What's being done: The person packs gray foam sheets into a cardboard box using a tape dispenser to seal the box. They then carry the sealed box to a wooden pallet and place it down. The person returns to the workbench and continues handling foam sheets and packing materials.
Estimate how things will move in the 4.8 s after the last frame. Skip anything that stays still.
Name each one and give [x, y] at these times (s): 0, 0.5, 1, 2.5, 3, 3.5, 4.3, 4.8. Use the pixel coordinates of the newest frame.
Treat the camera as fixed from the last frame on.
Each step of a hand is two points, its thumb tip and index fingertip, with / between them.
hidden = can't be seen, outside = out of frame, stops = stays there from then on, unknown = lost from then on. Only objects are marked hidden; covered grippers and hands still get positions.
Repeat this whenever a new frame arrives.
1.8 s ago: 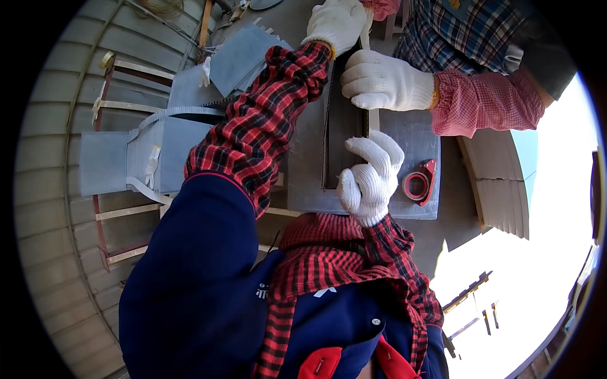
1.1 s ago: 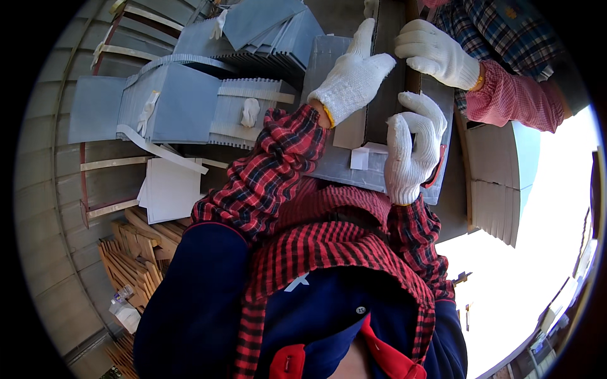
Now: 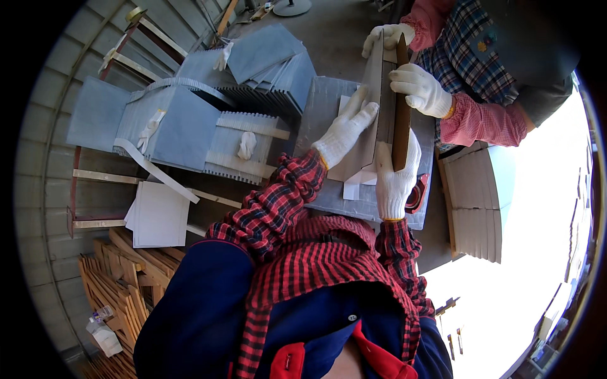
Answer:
white cardboard box: [382, 109] [386, 115] [386, 117] [361, 147] stops
long gray strip: hidden hidden hidden hidden [316, 199] [317, 207] [320, 222] [325, 251]
left hand: [373, 106]/[361, 87] [386, 97]/[371, 73] [363, 94]/[366, 82] [322, 275]/[323, 273] [316, 283]/[311, 276] [318, 277]/[316, 274] [345, 301]/[345, 298] [351, 312]/[352, 308]
right hand: [383, 149]/[405, 128] [375, 165]/[401, 127] [362, 170]/[378, 131] [344, 252]/[341, 243] [343, 220]/[343, 216] [340, 227]/[340, 226] [330, 234]/[329, 220] [410, 274]/[398, 266]

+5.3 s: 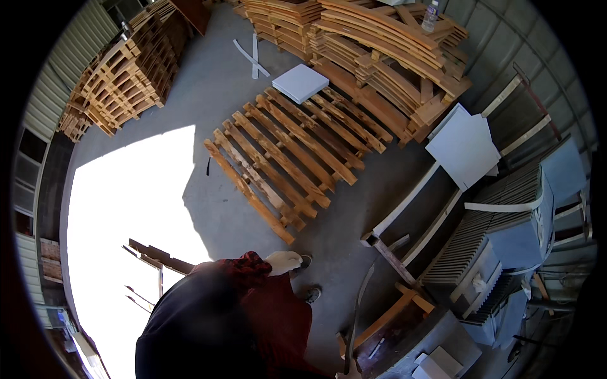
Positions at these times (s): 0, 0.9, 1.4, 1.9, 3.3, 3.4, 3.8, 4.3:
long gray strip: [358, 308] [439, 229] outside outside [213, 121] [213, 121] hidden hidden
left hand: [299, 263]/[299, 261] [244, 284]/[246, 285] [219, 255]/[222, 253] [177, 240]/[182, 240] [362, 316]/[364, 310] [369, 313]/[370, 308] [431, 274]/[428, 273] [449, 319]/[446, 314]
right hand: [342, 374]/[352, 357] outside outside [162, 13]/outside outside outside/[373, 377] outside outside

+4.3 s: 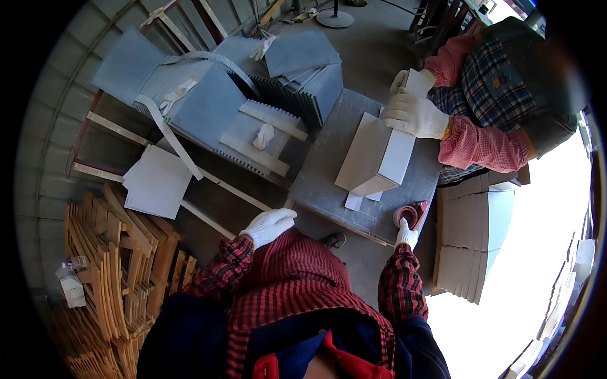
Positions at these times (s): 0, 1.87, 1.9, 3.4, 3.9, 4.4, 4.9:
white cardboard box: [387, 147] [387, 147] [387, 147] [387, 147] [391, 145] [388, 149] [401, 146]
red tape dispenser: [411, 216] [405, 124] [403, 116] [381, 191] [352, 243] [368, 201] [379, 245]
left hand: [292, 221]/[292, 215] [425, 63]/[417, 66] [426, 61]/[419, 63] [335, 133]/[346, 125] [375, 136]/[409, 152] [384, 185]/[404, 167] [380, 193]/[397, 173]
right hand: [403, 218]/[412, 226] [403, 184]/[428, 154] [400, 170]/[427, 142] [372, 218]/[396, 192] [337, 265]/[363, 245] [357, 217]/[367, 208] [383, 255]/[391, 239]

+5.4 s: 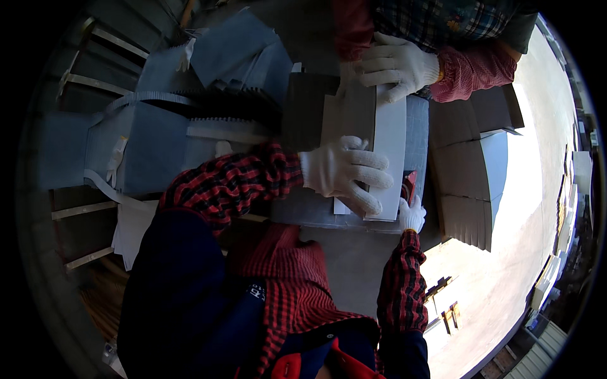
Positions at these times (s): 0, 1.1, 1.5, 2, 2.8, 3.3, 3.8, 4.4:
white cardboard box: [375, 142] [394, 147] [376, 147] [345, 133] [353, 129] [377, 144] [390, 142] [379, 139]
left hand: [362, 209]/[367, 206] [346, 186]/[357, 177] [310, 174]/[318, 172] [356, 216]/[323, 188] [364, 190]/[345, 176] [363, 204]/[370, 171] [391, 197]/[390, 184] [385, 123]/[366, 91]
right hand: [402, 198]/[418, 196] [407, 179]/[443, 148] [432, 185]/[425, 176] [352, 196]/[344, 193] [356, 195]/[349, 195] [374, 192]/[365, 188] [380, 190]/[380, 164] [383, 169]/[404, 137]

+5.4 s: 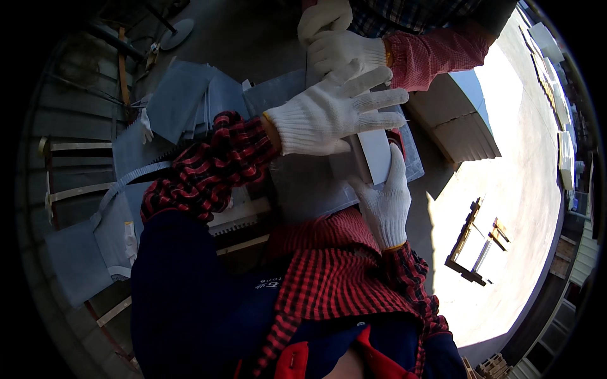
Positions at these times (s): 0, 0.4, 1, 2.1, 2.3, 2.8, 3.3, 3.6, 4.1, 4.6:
white cardboard box: [358, 128] [351, 125] [343, 107] [333, 106] stops
red tape dispenser: [396, 140] [396, 140] [390, 145] [442, 176] [426, 175] [408, 181] [393, 154] [385, 146] [350, 101] [345, 99]
left hand: [353, 143]/[396, 119] [357, 163]/[387, 150] [353, 169]/[383, 151] [366, 146]/[365, 147] [362, 114]/[378, 161] [385, 130]/[396, 137] [350, 43]/[345, 47] [314, 13]/[309, 22] [317, 30]/[316, 30] [289, 81]/[285, 60]
right hand: [353, 179]/[393, 146] [352, 179]/[382, 150] [395, 153]/[415, 147] [449, 193]/[452, 169] [438, 193]/[450, 161] [420, 207]/[436, 177] [390, 191]/[426, 150] [381, 182]/[407, 138] [353, 134]/[355, 88] [351, 128]/[353, 81]

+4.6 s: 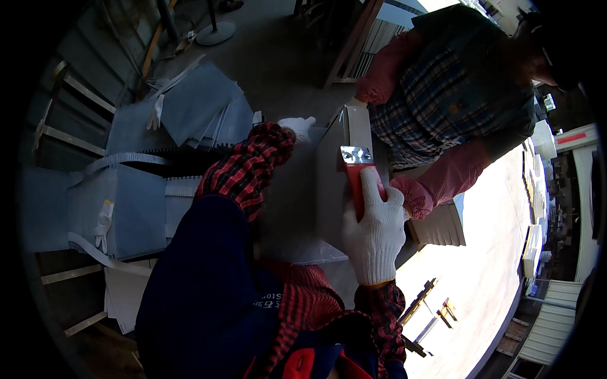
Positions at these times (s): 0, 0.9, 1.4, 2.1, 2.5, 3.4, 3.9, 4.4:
white cardboard box: [340, 175] [343, 195] [348, 199] [351, 206] [355, 190] [351, 186] [362, 191] [370, 185]
red tape dispenser: [360, 180] [358, 281] [353, 332] [344, 262] [345, 284] hidden hidden [359, 249]
left hand: [309, 138]/[312, 116] [320, 170]/[357, 161] [330, 182]/[372, 193] [349, 235]/[369, 223] [348, 235]/[357, 218] [355, 238]/[363, 226] [315, 226]/[323, 239] [314, 225]/[324, 214]
right hand: [358, 205]/[374, 171] [353, 288]/[368, 264] [347, 327]/[359, 311] [336, 273]/[341, 268] [351, 279]/[346, 267] [391, 231]/[404, 216] [367, 237]/[401, 200] [399, 227]/[419, 195]

